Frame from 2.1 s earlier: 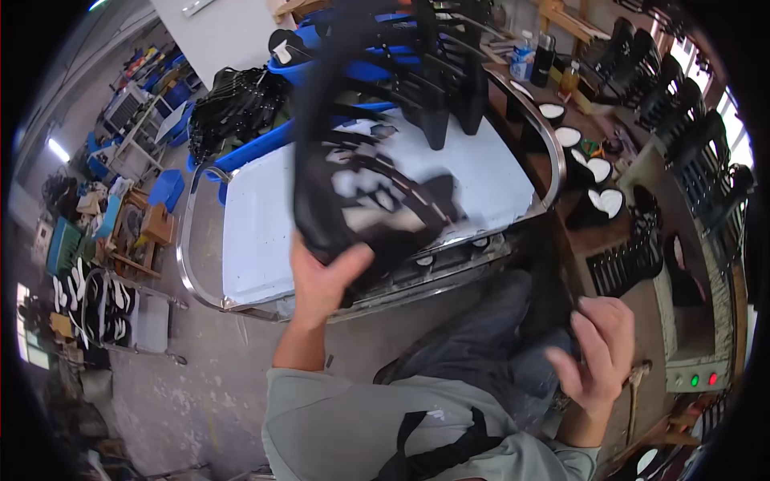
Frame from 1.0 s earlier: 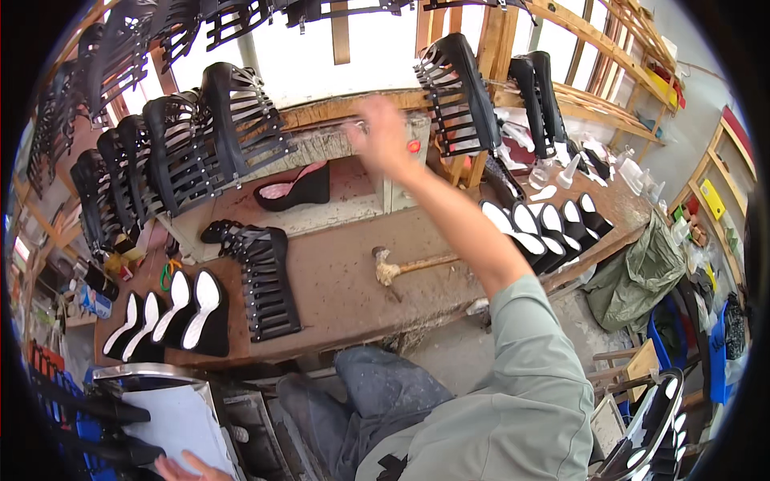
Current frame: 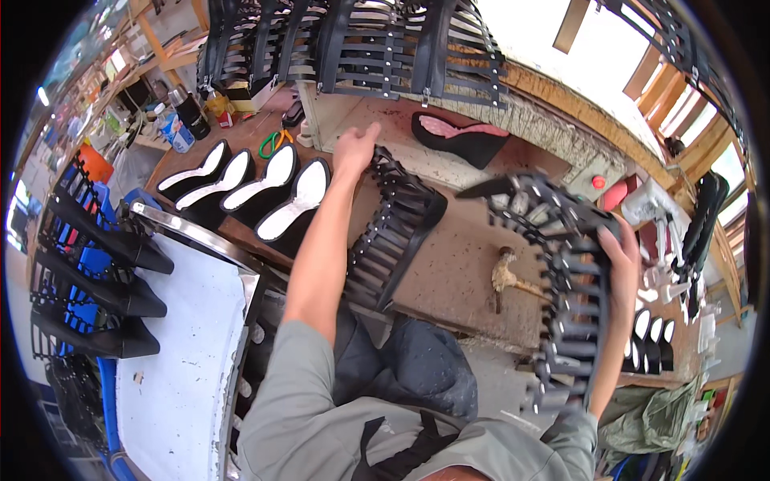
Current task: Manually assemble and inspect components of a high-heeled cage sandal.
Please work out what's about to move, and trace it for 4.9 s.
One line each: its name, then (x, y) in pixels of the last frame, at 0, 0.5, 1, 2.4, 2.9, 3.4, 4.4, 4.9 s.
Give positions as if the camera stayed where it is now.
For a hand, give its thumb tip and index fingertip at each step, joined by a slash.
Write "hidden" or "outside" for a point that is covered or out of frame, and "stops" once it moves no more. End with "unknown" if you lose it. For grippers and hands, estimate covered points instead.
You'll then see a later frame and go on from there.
black studded cage sandal upper: (397, 228) (375, 375) (409, 369) (407, 355) (540, 347) (506, 409) (501, 402) (500, 405)
black studded cage sandal upper: (565, 265) (388, 187) (386, 206) stops
black wedge sole: (461, 138) (461, 138) (461, 138) (461, 138) (432, 260) (446, 260) (447, 275) (446, 279)
left hand: (373, 123)/(362, 138) (338, 392)/(325, 387) (394, 375)/(382, 320) (393, 381)/(370, 318) (391, 258)/(363, 246) (464, 265)/(455, 227) (471, 298)/(462, 242) (469, 298)/(464, 245)
right hand: (604, 232)/(604, 215) (417, 152)/(421, 150) (407, 179)/(425, 172) (450, 399)/(462, 363) (560, 275)/(557, 272) (499, 352)/(490, 333) (490, 330)/(484, 322) (493, 338)/(483, 324)

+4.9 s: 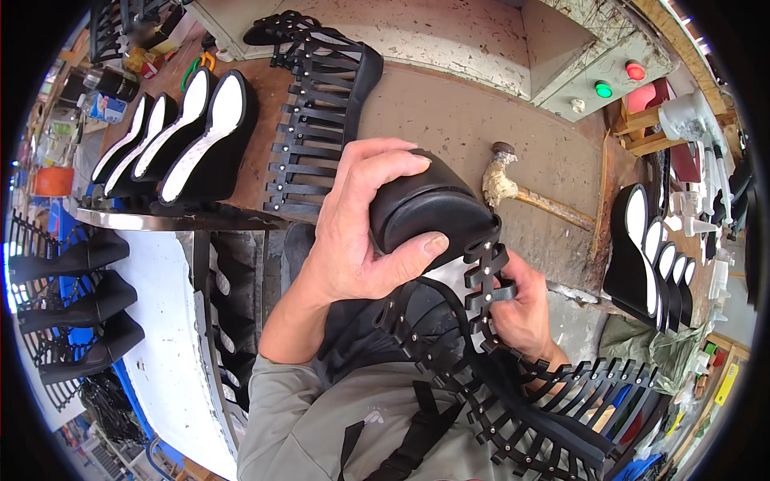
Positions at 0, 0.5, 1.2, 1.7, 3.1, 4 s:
black studded cage sandal upper: (493, 367) (503, 370) (511, 357) (512, 367) (518, 375) (584, 289)
black wedge sole: (419, 192) (405, 196) (417, 192) (416, 193) (414, 198) (419, 270)
left hand: (437, 245)/(418, 157) (431, 247)/(417, 171) (439, 254)/(450, 162) (445, 263)/(452, 174) (454, 279)/(448, 194) (383, 344)/(343, 327)
right hand: (484, 283)/(470, 264) (469, 286)/(471, 266) (475, 262)/(469, 258) (474, 270)/(471, 264) (481, 286)/(475, 269) (563, 266)/(529, 246)

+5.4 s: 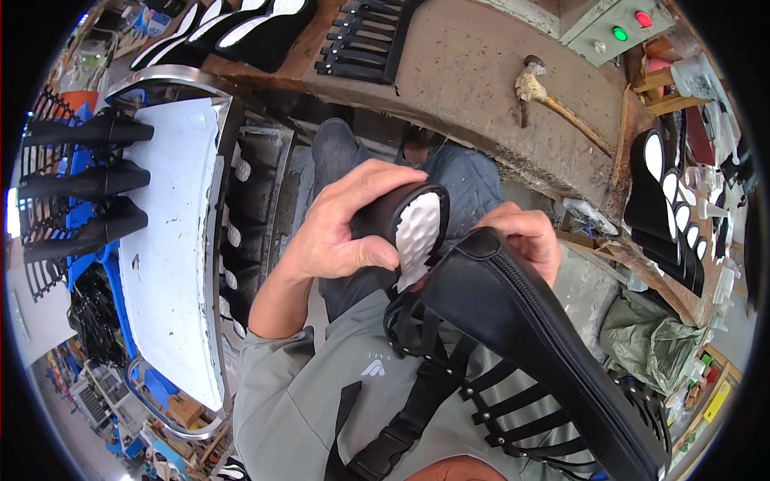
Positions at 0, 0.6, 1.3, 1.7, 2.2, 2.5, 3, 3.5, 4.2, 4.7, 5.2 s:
black studded cage sandal upper: (517, 343) (530, 326) (548, 348) (544, 332) (549, 218) (524, 217) (528, 215) (544, 200) (297, 274) (255, 348) (235, 286)
black wedge sole: (403, 228) (412, 251) (445, 261) (449, 244) (411, 257) (402, 262) (406, 275) (413, 268) (439, 249) (411, 258) (425, 213)
left hand: (391, 292)/(414, 176) (418, 321)/(445, 208) (463, 342)/(462, 216) (468, 289)/(460, 204) (474, 145)/(448, 154) (457, 224)/(424, 155) (461, 214)/(430, 160) (458, 185)/(437, 145) (392, 231)/(416, 161) (313, 298)/(339, 258) (361, 139)/(383, 117)
right hand: (476, 267)/(492, 224) (478, 278)/(486, 229) (487, 285)/(499, 235) (486, 251)/(487, 213) (469, 223)/(470, 199) (451, 234)/(458, 216) (455, 220)/(464, 217) (461, 192)/(466, 205) (427, 236)/(427, 171) (415, 301)/(421, 211) (437, 272)/(484, 184)

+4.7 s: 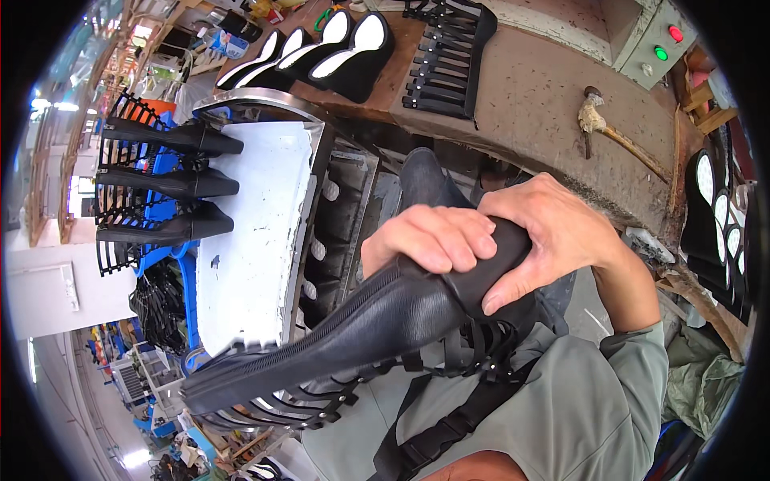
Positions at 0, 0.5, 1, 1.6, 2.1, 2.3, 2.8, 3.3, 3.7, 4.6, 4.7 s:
black studded cage sandal upper: (349, 337) (331, 286) (425, 338) (426, 336) (367, 245) (380, 297) (585, 315) (514, 384) (527, 367) (530, 325) (533, 325)
black wedge sole: (493, 271) (504, 236) (536, 220) (524, 211) (500, 260) (501, 268) (477, 252) (498, 236) (496, 223) (440, 255) (443, 267)
black wedge sole: (700, 204) (700, 204) (700, 204) (700, 204) (700, 204) (700, 204) (700, 204) (700, 204) (700, 204) (704, 187) (704, 186)
left hand: (415, 293)/(439, 263) (449, 168)/(467, 148) (480, 221)/(510, 120) (472, 215)/(498, 123) (469, 211)/(479, 141) (462, 225)/(474, 161) (442, 197)/(492, 207) (484, 255)/(501, 211) (477, 247)/(492, 198) (459, 211)/(489, 212) (452, 205)/(480, 204)
right hand: (492, 311)/(502, 234) (513, 285)/(553, 209) (532, 272)/(523, 190) (502, 279)/(536, 191) (492, 203)/(485, 201) (493, 221)/(478, 216) (540, 237)/(515, 201) (519, 251)/(539, 160) (509, 237)/(538, 157) (689, 216)/(708, 224) (694, 214)/(707, 224)

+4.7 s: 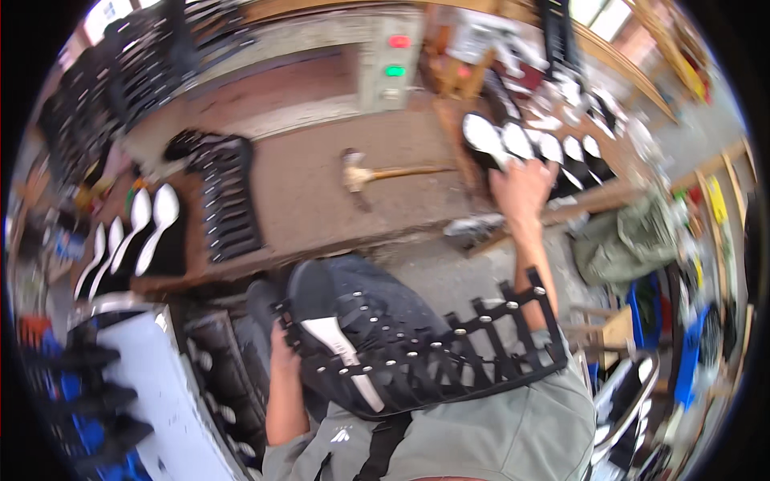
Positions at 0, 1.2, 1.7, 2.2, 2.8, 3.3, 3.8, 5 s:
black studded cage sandal upper: (421, 361) (357, 317) (369, 313) (445, 322) (452, 333) (404, 362) stops
black wedge sole: (319, 373) (301, 380) (298, 382) (332, 376) (348, 398) (313, 389) (299, 381) (305, 394)
black wedge sole: (486, 144) (255, 96) (265, 98) (265, 98) hidden hidden hidden hidden
wooden-handled hammer: (385, 173) (385, 173) (382, 175) (364, 230) (355, 324) (318, 306) (375, 301) (436, 361)
left hand: (291, 324)/(313, 308) (257, 360)/(264, 341) (247, 354)/(258, 333) (293, 376)/(299, 336) (303, 387)/(301, 343) (264, 350)/(288, 301) (261, 319)/(286, 287) (249, 346)/(273, 322)
right hand: (491, 172)/(509, 166) (286, 89)/(280, 80) (363, 164)/(351, 144) (333, 186)/(321, 189) (338, 359)/(309, 349) (324, 312)/(298, 289) (368, 331)/(345, 341) (427, 372)/(407, 371)

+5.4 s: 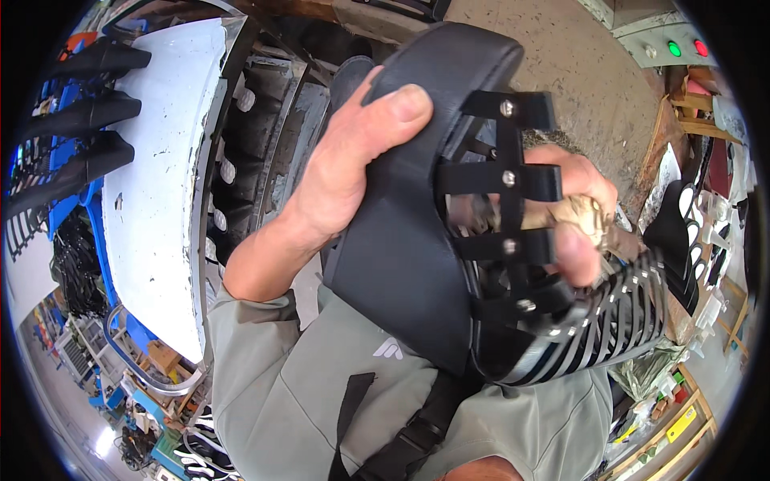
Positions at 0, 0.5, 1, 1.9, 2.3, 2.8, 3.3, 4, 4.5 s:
black studded cage sandal upper: (553, 307) (581, 319) (536, 281) (576, 171) (582, 265) (572, 305) (575, 294) (615, 184) (561, 169)
black wedge sole: (403, 222) (427, 201) (399, 237) (356, 158) (433, 243) (434, 287) (441, 282) (415, 263) (408, 234)
wooden-handled hammer: (565, 219) (587, 256) (528, 170) (524, 227) hidden hidden hidden (595, 216) (531, 248)
left hand: (420, 85)/(457, 77) (451, 97)/(463, 59) (433, 139)/(441, 138) (411, 209)/(403, 105) (445, 292)/(448, 200) (426, 318)/(455, 243) (428, 313)/(459, 239) (537, 157)/(522, 142) (477, 105)/(478, 147)
right hand: (564, 239)/(530, 195) (558, 302)/(566, 231) (500, 170)/(489, 144) (492, 156)/(494, 137) (460, 171)/(457, 149) (487, 179)/(478, 155) (531, 192)/(512, 166) (616, 225)/(567, 171) (557, 282)/(526, 255)

